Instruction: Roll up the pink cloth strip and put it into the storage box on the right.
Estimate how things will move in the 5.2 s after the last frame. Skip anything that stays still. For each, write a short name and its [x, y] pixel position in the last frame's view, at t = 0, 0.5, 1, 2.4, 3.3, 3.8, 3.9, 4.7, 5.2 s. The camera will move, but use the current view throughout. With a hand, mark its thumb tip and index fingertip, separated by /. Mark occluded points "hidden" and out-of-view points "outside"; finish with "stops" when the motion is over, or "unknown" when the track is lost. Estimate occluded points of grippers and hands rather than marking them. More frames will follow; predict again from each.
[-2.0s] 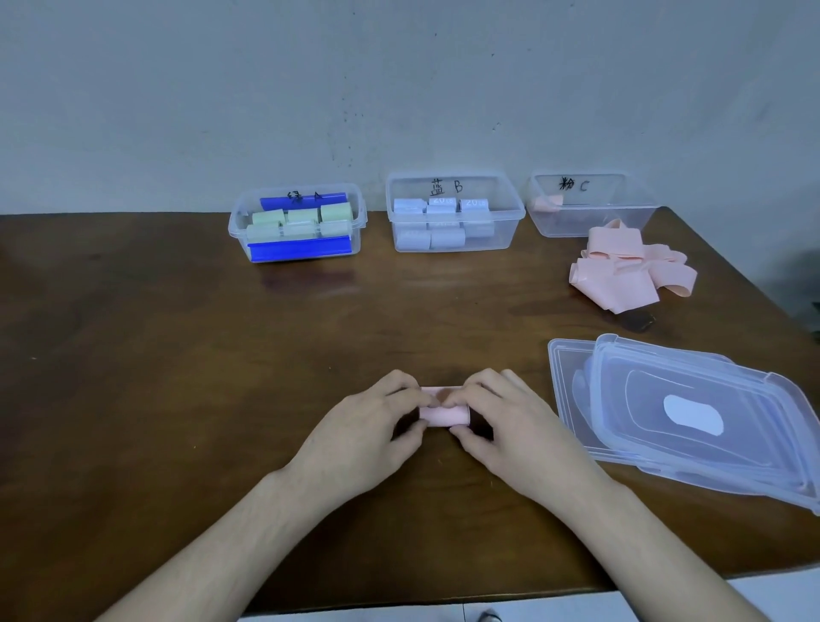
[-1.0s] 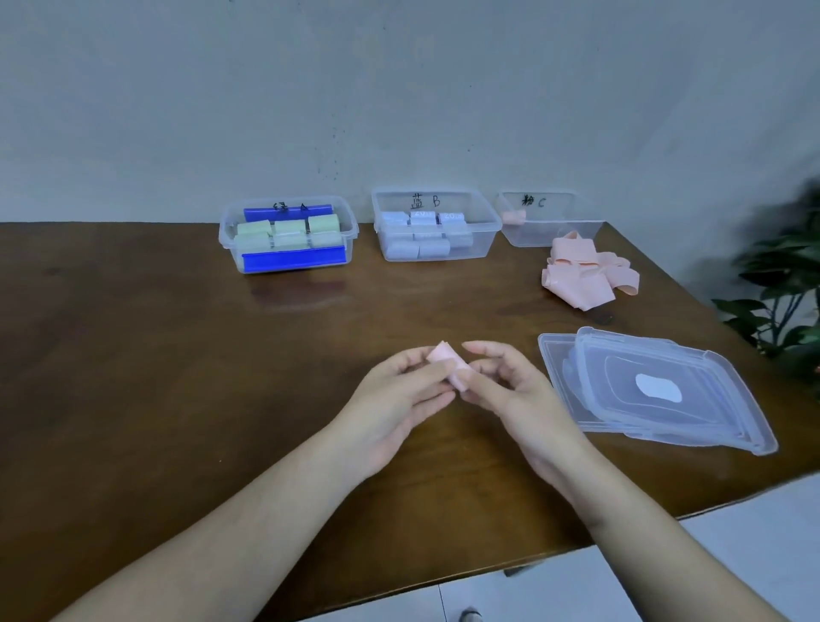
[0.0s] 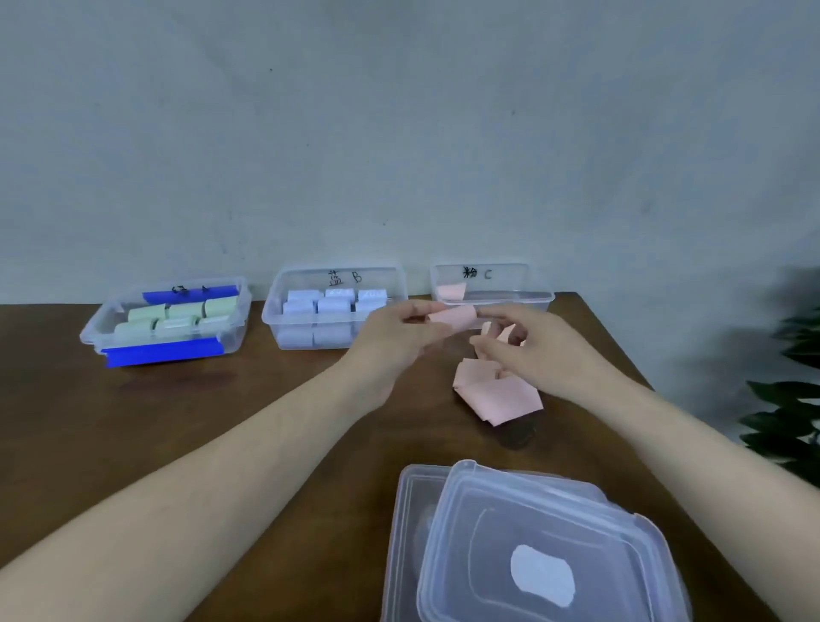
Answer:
pink cloth strip: [454, 317] [472, 276] [459, 298] [456, 297] [449, 305] stops
pink cloth strip: [510, 339] [510, 339] [510, 339] [510, 339] [493, 338] [370, 390] [332, 418] [295, 448] [293, 473]
left hand: [455, 328]/[451, 313] [475, 280]/[478, 261] [447, 270]/[458, 277] [456, 277]/[464, 277] [455, 362]/[444, 346] [332, 389]/[340, 364] [299, 409]/[310, 387] [237, 407]/[244, 403] [276, 367]/[287, 358]
right hand: [472, 333]/[465, 305] [491, 276]/[481, 269] [471, 295]/[465, 290] [482, 278]/[480, 283] [488, 323]/[486, 319] [317, 331]/[315, 299] [288, 338]/[279, 309] [254, 359]/[232, 332] [266, 509]/[284, 496]

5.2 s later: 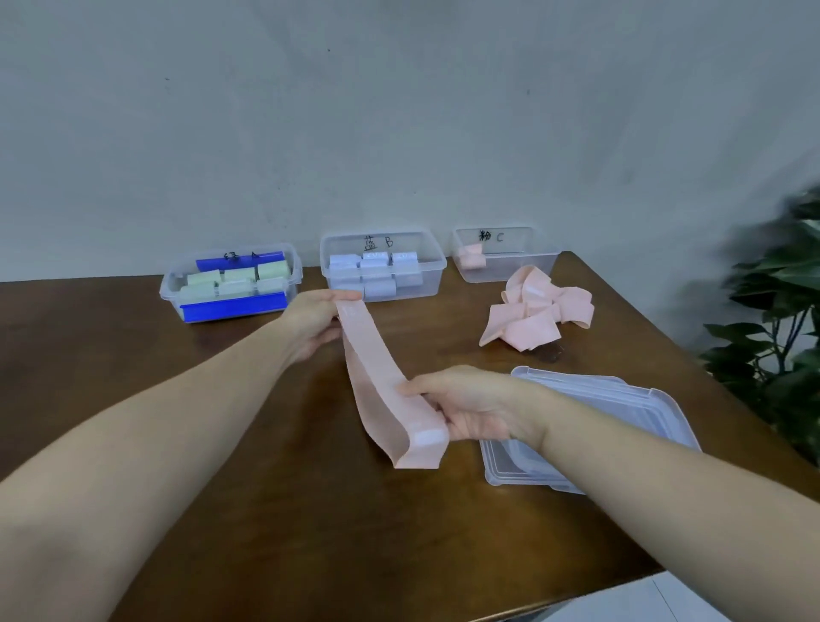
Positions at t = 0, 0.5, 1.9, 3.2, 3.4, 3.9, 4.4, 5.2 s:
pink cloth strip: [387, 385] [393, 402] [395, 436] [393, 420] [393, 418] [392, 410] [398, 429] [396, 423]
left hand: [352, 307]/[361, 300] [348, 335]/[377, 318] [409, 532]/[417, 520] [398, 506]/[404, 499] [397, 498]/[403, 493] [396, 489]/[403, 483] [400, 511]/[410, 501] [396, 491]/[407, 481]
right hand: [394, 394]/[395, 393] [408, 443]/[405, 418] [423, 527]/[408, 519] [424, 505]/[407, 489] [425, 503]/[411, 493] [424, 492]/[409, 474] [428, 501]/[414, 503] [420, 499]/[405, 485]

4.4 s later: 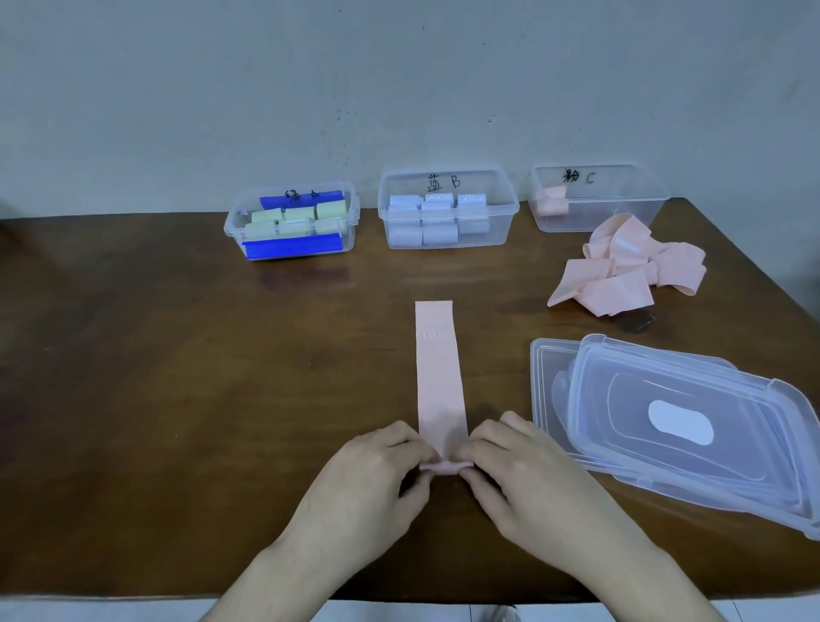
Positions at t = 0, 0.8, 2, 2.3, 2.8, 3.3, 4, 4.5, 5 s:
pink cloth strip: [441, 389] [440, 381] [437, 362] [438, 374] [440, 404] [441, 394] [440, 384] [440, 377] [441, 367]
left hand: [435, 472]/[447, 463] [432, 451]/[446, 443] [431, 428]/[442, 414] [441, 432]/[446, 422] [438, 452]/[451, 436] [430, 453]/[446, 435] [427, 419]/[445, 402] [427, 419]/[443, 402] [429, 403]/[443, 387]
right hand: [465, 467]/[452, 465] [458, 463]/[443, 446] [455, 429]/[442, 405] [454, 431]/[442, 422] [457, 470]/[450, 455] [462, 457]/[451, 431] [462, 432]/[449, 413] [461, 415]/[447, 389] [456, 402]/[446, 370]

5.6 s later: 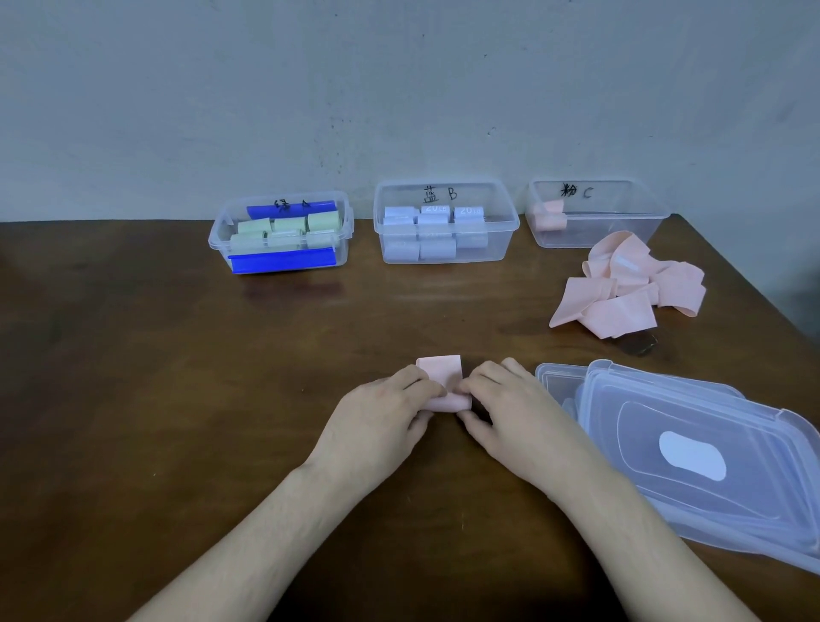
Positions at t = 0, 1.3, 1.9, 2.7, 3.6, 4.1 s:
pink cloth strip: [443, 389] [445, 447] [447, 437] [447, 423] [460, 420] [514, 334]
left hand: [432, 416]/[444, 398] [429, 473]/[438, 453] [424, 461]/[439, 443] [423, 427]/[440, 382] [463, 416]/[478, 404] [524, 341]/[511, 318]
right hand: [454, 402]/[446, 389] [459, 471]/[447, 446] [457, 449]/[441, 428] [450, 441]/[457, 428] [444, 451]/[444, 381] [502, 370]/[512, 294]

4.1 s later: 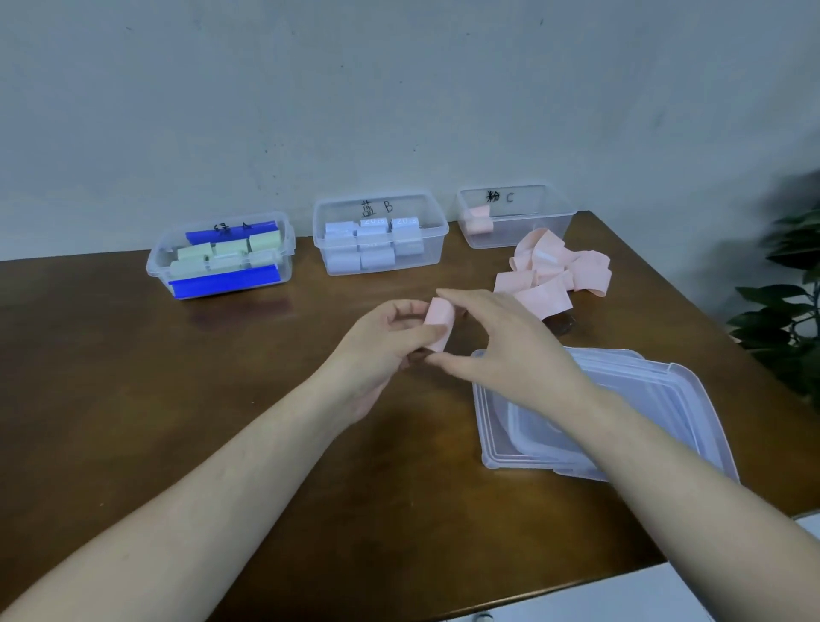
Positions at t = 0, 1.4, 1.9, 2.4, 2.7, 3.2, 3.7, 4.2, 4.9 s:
pink cloth strip: [438, 323] [487, 222] [485, 225] [483, 229] stops
left hand: [446, 328]/[436, 310] [483, 212]/[489, 214] [480, 214]/[477, 218] [480, 220]/[482, 219] [482, 224]/[484, 218] [488, 239]/[483, 221] [472, 220]/[474, 223] [472, 204]/[476, 217] [492, 193]/[494, 197]
right hand: [428, 355]/[433, 288] [488, 205]/[481, 204] [487, 214]/[484, 222] [492, 212]/[484, 217] [485, 210]/[485, 214] [491, 221]/[492, 219] [492, 222]/[491, 220] [518, 203]/[522, 206] [548, 227]/[545, 220]

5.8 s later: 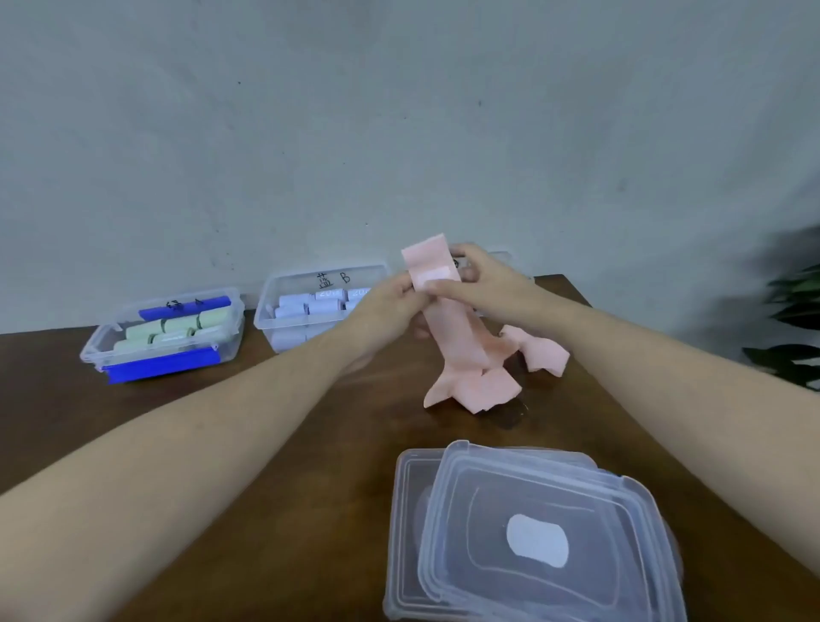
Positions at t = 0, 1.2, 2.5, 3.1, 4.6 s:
pink cloth strip: [448, 308] [330, 443] [306, 467] [305, 483] [306, 461]
left hand: [433, 289]/[447, 292] [297, 379]/[302, 372] [288, 588]/[300, 580] [283, 611]/[294, 598] [278, 559]/[293, 545]
right hand: [427, 282]/[432, 261] [305, 471]/[326, 419] [317, 579]/[309, 576] [302, 609]/[287, 603] [299, 549]/[292, 530]

